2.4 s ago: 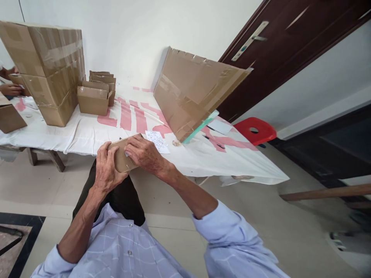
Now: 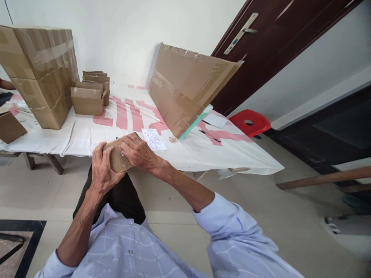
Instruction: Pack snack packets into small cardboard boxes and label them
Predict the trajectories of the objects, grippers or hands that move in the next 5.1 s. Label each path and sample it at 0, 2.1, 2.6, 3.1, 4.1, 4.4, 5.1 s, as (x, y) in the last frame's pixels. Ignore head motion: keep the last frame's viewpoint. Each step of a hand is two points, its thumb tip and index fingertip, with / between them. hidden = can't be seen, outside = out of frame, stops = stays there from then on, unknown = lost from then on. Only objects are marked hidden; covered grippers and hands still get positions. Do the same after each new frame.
small cardboard box: (119, 154) hidden hidden hidden (97, 155) (93, 158) (94, 159)
small white label sticker: (122, 153) (164, 140) hidden hidden hidden hidden hidden
right hand: (122, 148)/(120, 152) (158, 140)/(159, 141) (157, 143)/(157, 144) (154, 143)/(156, 145) (112, 163)/(114, 139) (122, 157)/(115, 146) (131, 144)/(129, 144)

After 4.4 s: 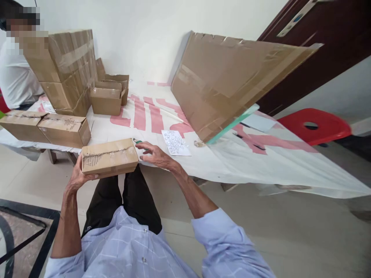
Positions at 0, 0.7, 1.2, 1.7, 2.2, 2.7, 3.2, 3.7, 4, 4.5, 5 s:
small cardboard box: (110, 158) (111, 160) (115, 158) (117, 159) (117, 158) (119, 157) (120, 157) (122, 160) (121, 162) (120, 163) (117, 162)
green utility knife: (143, 144) (144, 142) (144, 149) (142, 152) (137, 153) (146, 150) (148, 148) (134, 152) (131, 154) (130, 157) (160, 144)
left hand: (99, 174)/(88, 151) (100, 176)/(89, 149) (105, 173)/(93, 147) (107, 174)/(92, 146) (108, 173)/(94, 145) (107, 174)/(93, 147) (109, 173)/(94, 149) (112, 177)/(100, 149) (112, 178)/(101, 150) (107, 179)/(101, 152) (103, 179)/(94, 153)
right hand: (139, 159)/(132, 147) (149, 146)/(146, 145) (146, 152)/(146, 154) (145, 154)/(149, 161) (142, 156)/(138, 155) (153, 151)/(151, 151) (150, 152)/(147, 152) (136, 155)/(131, 154) (133, 156)/(127, 155) (134, 158)/(134, 158) (160, 147)/(157, 147)

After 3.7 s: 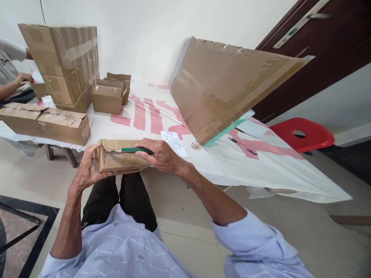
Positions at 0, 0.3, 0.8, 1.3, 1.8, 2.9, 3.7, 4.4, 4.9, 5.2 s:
green utility knife: (134, 150) (129, 152) (128, 155) (160, 143) (149, 149) hidden hidden hidden hidden hidden
left hand: (111, 173)/(100, 145) (111, 174)/(102, 146) (106, 175)/(102, 148) (101, 175)/(93, 149) (103, 176)/(96, 147) (105, 169)/(97, 143) (109, 169)/(102, 142) stops
right hand: (137, 152)/(131, 151) (133, 153)/(128, 152) (134, 156)/(134, 155) (160, 145)/(157, 145) (150, 150)/(149, 150) (137, 144)/(136, 138) (139, 143)/(136, 146) (138, 147)/(136, 148) (139, 147)/(142, 147) (139, 146)/(145, 145)

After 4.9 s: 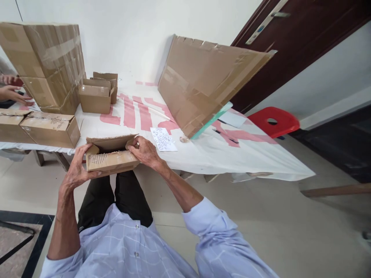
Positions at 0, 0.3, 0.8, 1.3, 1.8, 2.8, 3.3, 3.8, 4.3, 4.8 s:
small cardboard box: (112, 157) (114, 156) (115, 156) (115, 157) (115, 157) (114, 157) (114, 157) (119, 155) (123, 155) (117, 158)
left hand: (100, 171)/(92, 145) (102, 171)/(94, 145) (103, 171)/(94, 145) (105, 171)/(95, 145) (104, 171)/(95, 145) (103, 171)/(95, 145) (103, 171)/(93, 146) (115, 171)/(92, 137) (116, 174)/(105, 144) (107, 175)/(97, 144)
right hand: (129, 147)/(133, 146) (129, 145)/(135, 143) (135, 146)/(136, 144) (134, 146)/(136, 144) (135, 146)/(136, 144) (135, 146)/(136, 145) (136, 143)/(137, 143) (133, 145)/(130, 147) (132, 151)/(125, 148) (128, 154)/(125, 160)

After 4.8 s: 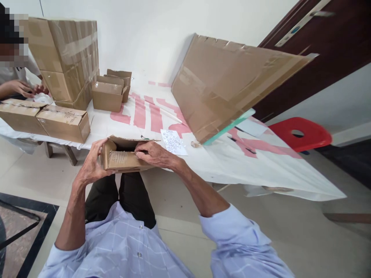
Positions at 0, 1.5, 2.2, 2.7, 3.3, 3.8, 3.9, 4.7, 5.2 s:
small cardboard box: (126, 156) (124, 158) (130, 159) (130, 161) (130, 159) (132, 158) (132, 158) (126, 143) (130, 132)
blue snack packet: hidden (123, 158) (126, 160) (125, 160) (127, 161) (130, 161) (128, 160) (137, 157) (145, 154)
left hand: (115, 171)/(108, 140) (109, 168)/(101, 138) (115, 171)/(108, 140) (115, 171)/(109, 140) (116, 172)/(110, 140) (117, 172)/(113, 140) (117, 172)/(113, 140) (116, 154)/(105, 126) (107, 151)/(99, 130)
right hand: (137, 153)/(134, 158) (133, 163)/(132, 169) (132, 165)/(135, 161) (134, 156)/(133, 157) (138, 163)/(138, 159) stops

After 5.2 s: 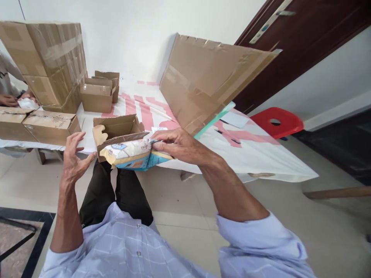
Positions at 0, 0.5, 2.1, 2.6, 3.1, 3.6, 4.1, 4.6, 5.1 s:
blue snack packet: (134, 154) (131, 183) hidden (119, 164) (123, 167) (130, 164) (121, 166) (117, 134) (113, 143)
left hand: (98, 154)/(89, 133) (119, 201)/(123, 161) unknown
right hand: (150, 147)/(148, 151) (142, 173)/(151, 174) unknown

